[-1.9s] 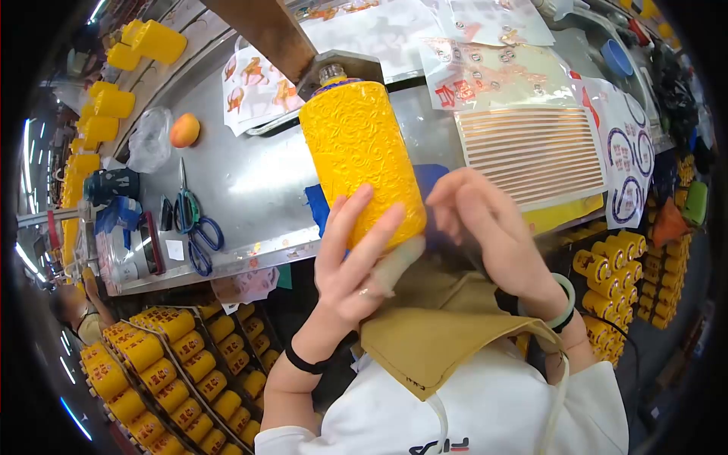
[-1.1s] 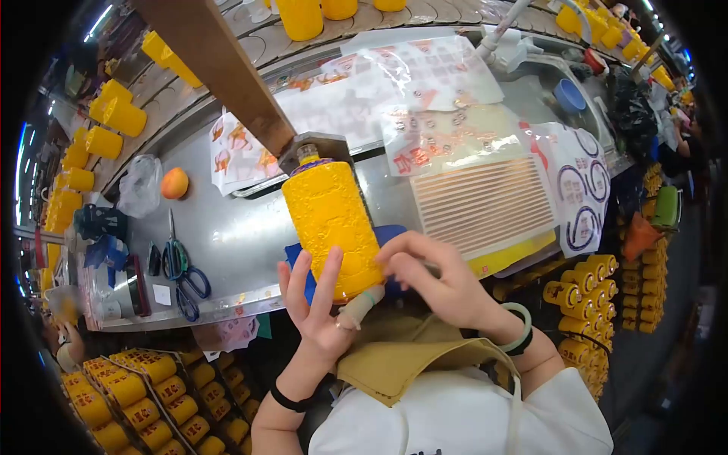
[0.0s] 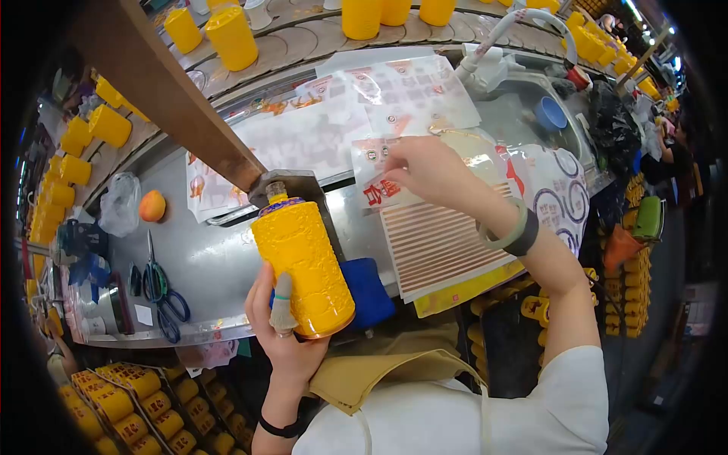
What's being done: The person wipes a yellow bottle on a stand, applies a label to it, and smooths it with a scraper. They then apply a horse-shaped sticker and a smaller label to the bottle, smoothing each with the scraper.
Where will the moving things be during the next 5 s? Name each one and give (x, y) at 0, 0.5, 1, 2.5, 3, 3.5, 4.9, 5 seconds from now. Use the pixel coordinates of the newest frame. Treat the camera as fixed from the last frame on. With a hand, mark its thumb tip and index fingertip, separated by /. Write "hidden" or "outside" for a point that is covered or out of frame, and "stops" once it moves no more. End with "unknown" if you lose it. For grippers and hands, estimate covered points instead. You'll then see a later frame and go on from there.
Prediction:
dark flat scraper: hidden hidden (420, 176) (392, 143) (369, 178) (348, 214) (335, 236) (335, 236)
red Chinese-character label: (382, 189) (378, 191) (384, 174) (348, 155) (292, 258) (304, 259) (303, 272) (303, 271)
left hand: (338, 309)/(275, 271) (341, 310)/(269, 269) (340, 313)/(268, 271) (326, 319)/(268, 273) (257, 277)/(246, 234) (269, 262)/(263, 227) (276, 253)/(256, 217) (277, 252)/(257, 216)
right hand: (390, 179)/(396, 174) (369, 213)/(379, 203) (394, 179)/(400, 181) (356, 150)/(357, 148) (337, 283)/(320, 276) (313, 215)/(311, 200) (299, 246)/(312, 218) (298, 246)/(312, 218)

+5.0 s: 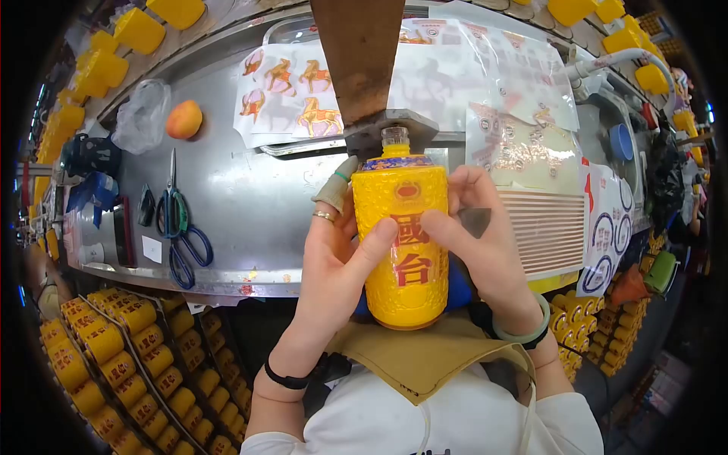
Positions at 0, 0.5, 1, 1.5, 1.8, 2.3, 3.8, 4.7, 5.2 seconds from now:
dark flat scraper: (474, 221) (475, 222) (474, 221) (475, 221) (474, 221) (475, 222) (478, 210) (430, 196) (392, 186)
left hand: (394, 223)/(356, 162) (415, 245)/(362, 169) (390, 224)/(356, 164) (389, 226)/(355, 164) (388, 222)/(355, 163) (390, 220)/(354, 161) (388, 219)/(355, 160) (391, 196)/(366, 150) (340, 190)/(355, 156)
right hand: (425, 220)/(442, 187) (421, 225)/(440, 187) (423, 222)/(442, 186) (424, 221)/(443, 187) (423, 220)/(441, 185) (422, 226)/(442, 190) (426, 213)/(447, 182) (451, 182)/(451, 157) (412, 184)/(389, 146)

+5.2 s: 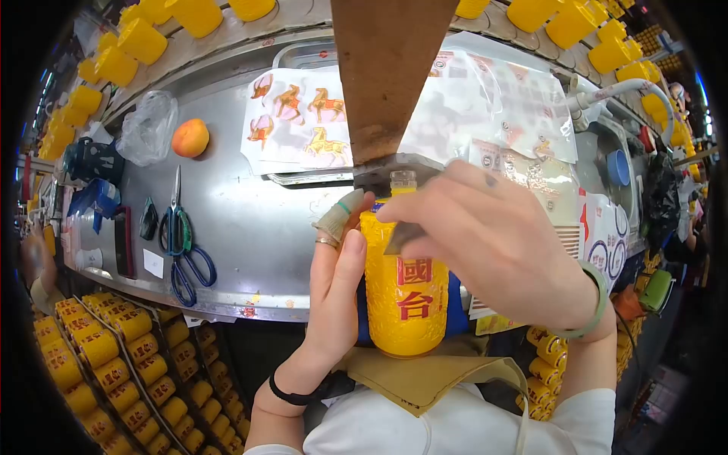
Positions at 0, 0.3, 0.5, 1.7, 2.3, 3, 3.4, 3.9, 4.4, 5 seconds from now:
dark flat scraper: (403, 237) (395, 224) (427, 215) (473, 240) (468, 226) (468, 219) (467, 217) (464, 215) (497, 271) (468, 324)
left hand: (351, 231)/(363, 195) (348, 236)/(357, 196) (353, 238)/(360, 199) (407, 264)/(366, 206) (407, 239)/(378, 187) (371, 230)/(368, 189) (367, 228)/(368, 190) (375, 232)/(368, 193) (401, 291)/(368, 198) (397, 305)/(365, 218)
right hand: (421, 234)/(403, 200) (416, 224)/(402, 200) (437, 199)/(429, 172) (429, 249)/(439, 205) (421, 234)/(432, 202) (418, 225)/(429, 196) (411, 231)/(426, 192) (412, 227)/(430, 191) (475, 251)/(456, 230) (419, 329)/(439, 295)

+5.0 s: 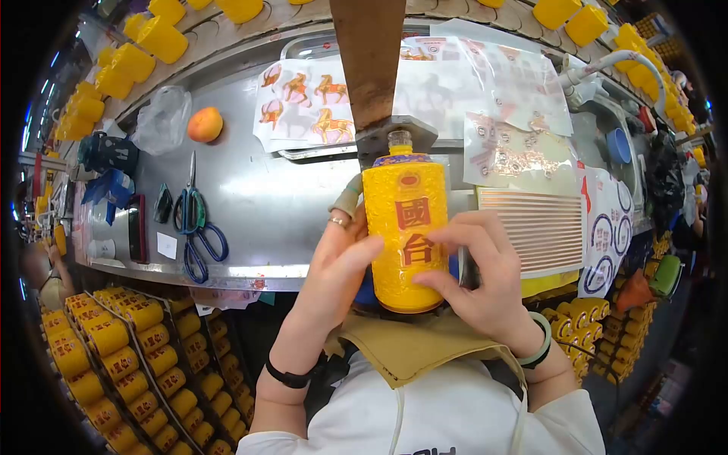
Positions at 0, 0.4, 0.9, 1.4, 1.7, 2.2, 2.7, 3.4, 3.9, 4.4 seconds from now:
dark flat scraper: (468, 268) (458, 273) (477, 262) (505, 222) (616, 118) (567, 141) (620, 110) (553, 165) (471, 221) (461, 170)
red Chinese-character label: (415, 231) (417, 225) (419, 229) (433, 209) (591, 107) (593, 112) (595, 116) (410, 231) stops
left hand: (397, 248)/(366, 177) (419, 253)/(386, 179) (400, 246)/(370, 176) (378, 232)/(368, 178) (387, 240)/(370, 183) (393, 233)/(369, 186) (392, 233)/(374, 181) (402, 218)/(372, 166) (417, 251)/(374, 175) (418, 252)/(373, 175)
right hand: (420, 277)/(437, 237) (420, 269)/(433, 239) (431, 266)/(452, 236) (460, 229)/(465, 221) (602, 96)/(598, 104) (564, 144)/(566, 143) (601, 106)/(598, 110) (429, 283)/(419, 265) (430, 234)/(442, 213) (409, 179)/(429, 158)

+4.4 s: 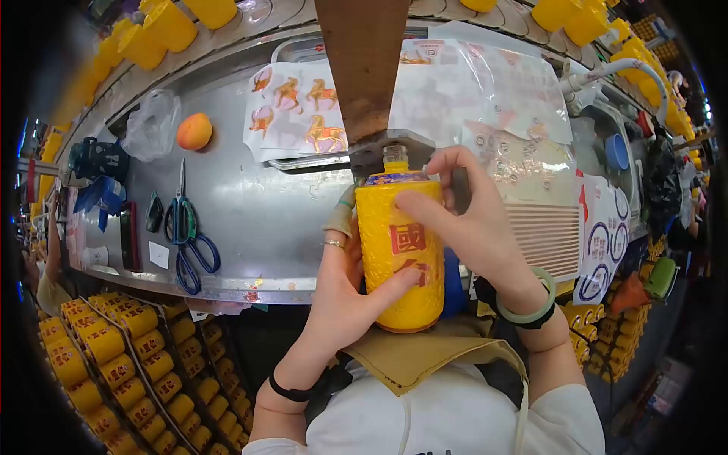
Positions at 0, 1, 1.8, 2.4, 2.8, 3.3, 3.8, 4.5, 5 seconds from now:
dark flat scraper: (460, 190) (465, 226) stops
left hand: (414, 274)/(367, 193) (395, 231)/(360, 174) (393, 234)/(358, 174) (408, 225)/(366, 173) (393, 238)/(358, 179) (390, 234)/(359, 182) (396, 243)/(359, 181) unknown
right hand: (405, 201)/(427, 176) (418, 232)/(430, 178) stops

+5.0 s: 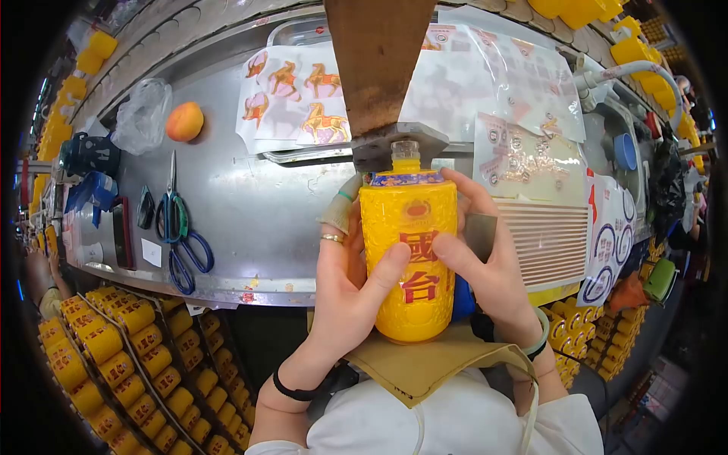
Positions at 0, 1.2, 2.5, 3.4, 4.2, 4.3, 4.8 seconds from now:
dark flat scraper: (479, 235) (494, 197) (425, 160) (481, 261) (443, 272) (429, 318) (499, 261)
left hand: (402, 248)/(361, 177) (417, 253)/(365, 178) (418, 249)/(366, 179) (406, 282)/(361, 197) (360, 255)/(365, 197) (358, 254)/(361, 198) (405, 278)/(373, 207)
right hand: (431, 242)/(445, 178) (477, 213)/(481, 137) (459, 162)/(418, 128) (427, 281)/(451, 197) (459, 308)/(447, 300) (441, 354)/(430, 354) (497, 273)/(515, 234)

